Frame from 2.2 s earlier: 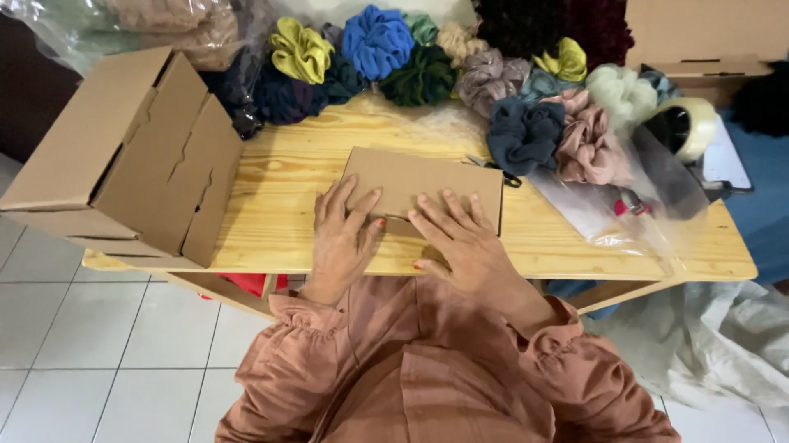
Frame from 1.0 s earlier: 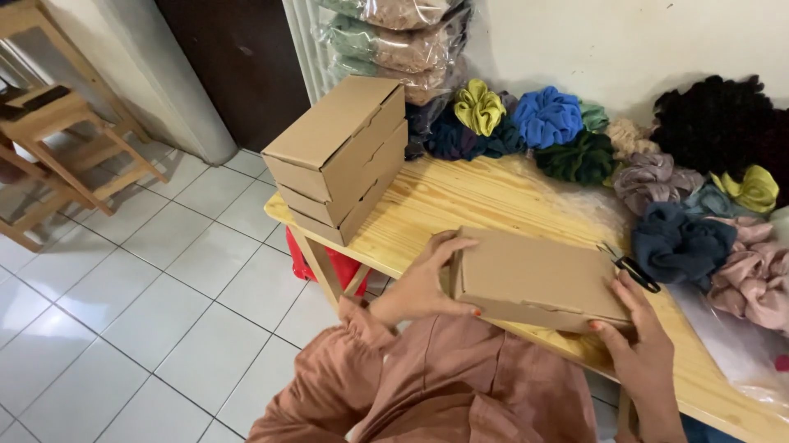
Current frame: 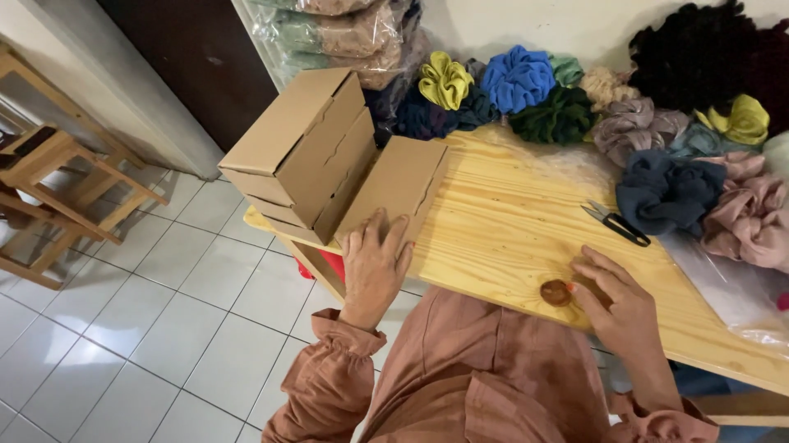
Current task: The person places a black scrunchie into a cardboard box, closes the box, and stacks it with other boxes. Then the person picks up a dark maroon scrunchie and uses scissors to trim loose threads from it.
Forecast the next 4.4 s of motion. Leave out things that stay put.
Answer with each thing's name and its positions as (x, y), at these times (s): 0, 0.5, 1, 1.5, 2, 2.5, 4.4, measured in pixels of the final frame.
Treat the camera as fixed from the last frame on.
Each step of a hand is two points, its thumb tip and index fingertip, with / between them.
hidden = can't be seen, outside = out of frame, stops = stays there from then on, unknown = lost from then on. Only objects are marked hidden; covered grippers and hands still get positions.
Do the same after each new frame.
closed brown cardboard box: (394, 194) (378, 191) (375, 198) stops
black thread snips: (618, 223) (618, 223) (618, 223) (618, 223) (618, 223) (618, 223) (647, 253)
left hand: (408, 242)/(403, 220) (394, 235)/(384, 212) (284, 195)/(236, 160) (310, 185)/(277, 147) (307, 181)/(280, 151) (306, 182)/(282, 152) unknown
right hand: (575, 287)/(573, 267) (574, 289)/(572, 272) (509, 255)/(508, 232) (341, 155)/(312, 92) (343, 151)/(314, 113) (366, 198)/(382, 155) (649, 265)/(640, 266)

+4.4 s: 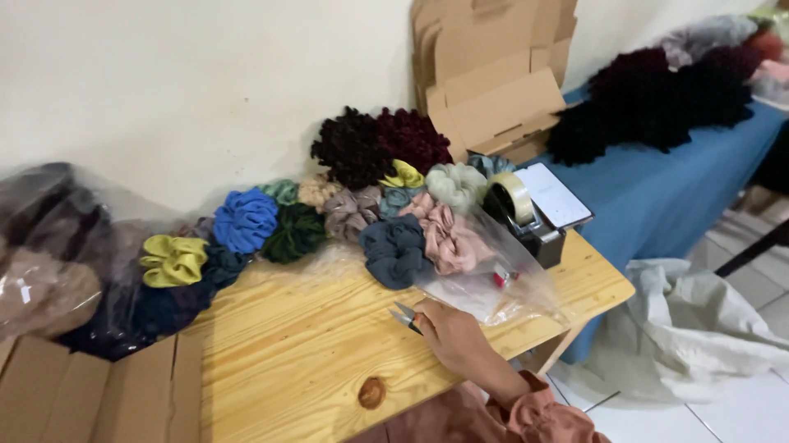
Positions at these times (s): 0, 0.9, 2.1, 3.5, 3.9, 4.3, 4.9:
black thread snips: (409, 317) (439, 319) (441, 319) (324, 250) (315, 232) (315, 252) (304, 263)
dark maroon frilly scrunchie: (349, 146) (354, 148) (355, 158) (311, 291) (309, 284) (316, 292) (283, 280)
right hand: (422, 320)/(419, 322) (448, 322)/(440, 328) (453, 326)/(446, 333) (326, 256)/(319, 243) (314, 233)/(310, 232) (311, 256)/(310, 256) (297, 273)/(287, 268)

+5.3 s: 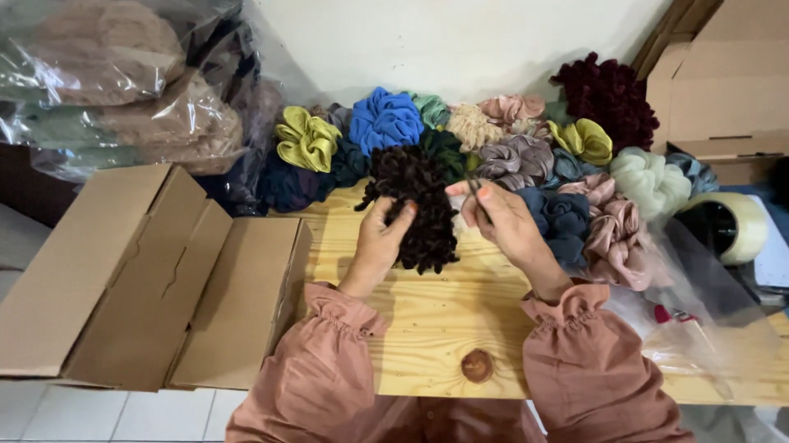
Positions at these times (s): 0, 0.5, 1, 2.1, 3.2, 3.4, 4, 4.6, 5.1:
black thread snips: (477, 199) (439, 219) (447, 214) (449, 218) (454, 216) (456, 217) (501, 206) (441, 227) (447, 221)
dark maroon frilly scrunchie: (413, 207) (417, 209) (417, 211) (426, 218) (432, 218) (430, 218) (419, 220) (424, 209) (421, 209)
left hand: (413, 203)/(410, 196) (436, 232)/(415, 197) (431, 223)/(409, 182) (425, 234)/(416, 203) (422, 217)/(415, 203) (405, 216)/(398, 199) (363, 185)/(389, 175) (427, 230)/(410, 199) (424, 227)/(407, 198)
right hand: (478, 190)/(453, 193) (449, 220)/(437, 219) (456, 213)/(440, 202) (459, 220)/(439, 212) (460, 218)/(442, 209) (463, 219)/(444, 210) (503, 191)/(478, 182) (449, 227)/(429, 218) (458, 220)/(437, 215)

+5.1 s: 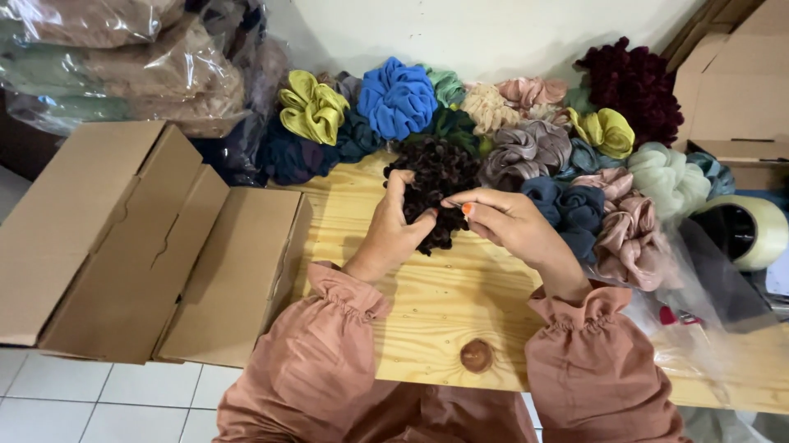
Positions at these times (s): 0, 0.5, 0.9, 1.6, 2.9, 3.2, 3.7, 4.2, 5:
black thread snips: (459, 206) (462, 207) (459, 201) (470, 195) (475, 195) (461, 180) (461, 198) (476, 203) (460, 201)
left hand: (432, 210)/(417, 178) (431, 209)/(419, 186) (429, 190)/(425, 195) (434, 210)/(413, 169) (436, 213)/(442, 183) (435, 211)/(432, 204) (436, 210)/(420, 203) (420, 205)/(415, 177) (443, 211)/(425, 199)
right hand: (470, 206)/(448, 198) (471, 204)/(450, 195) (469, 203)/(448, 189) (477, 196)/(454, 184) (480, 199)/(459, 191) (471, 182)/(451, 174) (469, 198)/(449, 192) (475, 196)/(452, 192) (466, 201)/(447, 198)

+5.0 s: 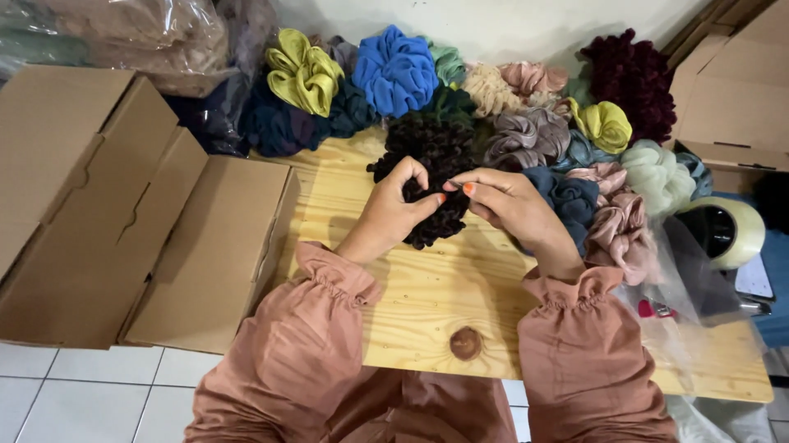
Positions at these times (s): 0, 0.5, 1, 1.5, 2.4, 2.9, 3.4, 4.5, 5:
black thread snips: (460, 186) (478, 192) (466, 201) (469, 201) (472, 195) (466, 194) (461, 190) stops
left hand: (440, 195)/(422, 181) (425, 183)/(427, 162) (417, 193)/(434, 160) (427, 175)/(419, 161) (428, 175)/(416, 165) (431, 191)/(420, 155) (421, 182)/(426, 146) (425, 182)/(413, 150) (427, 181)/(424, 174)

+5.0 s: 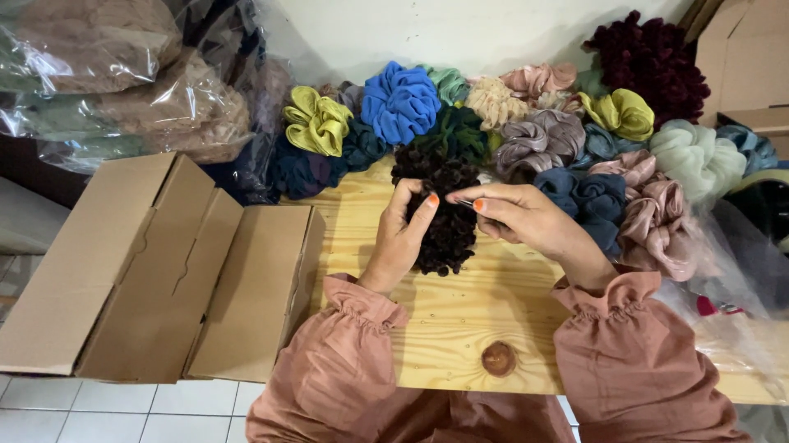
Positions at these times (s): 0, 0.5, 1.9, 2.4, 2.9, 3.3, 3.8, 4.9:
black thread snips: (470, 203) (484, 190) (474, 198) (468, 203) (476, 198) stops
left hand: (434, 203)/(431, 196) (440, 217)/(438, 184) (453, 209)/(435, 203) (455, 216)/(438, 186) (443, 212)/(428, 186) (445, 210)/(452, 196) (453, 220)/(439, 200) (434, 204)/(421, 186)
right hand: (480, 204)/(454, 196) (493, 194)/(468, 178) (479, 199)/(463, 196) (475, 203)/(458, 201) (484, 197)/(466, 194) (483, 194)/(465, 190) (483, 199)/(463, 198) (483, 201)/(465, 200)

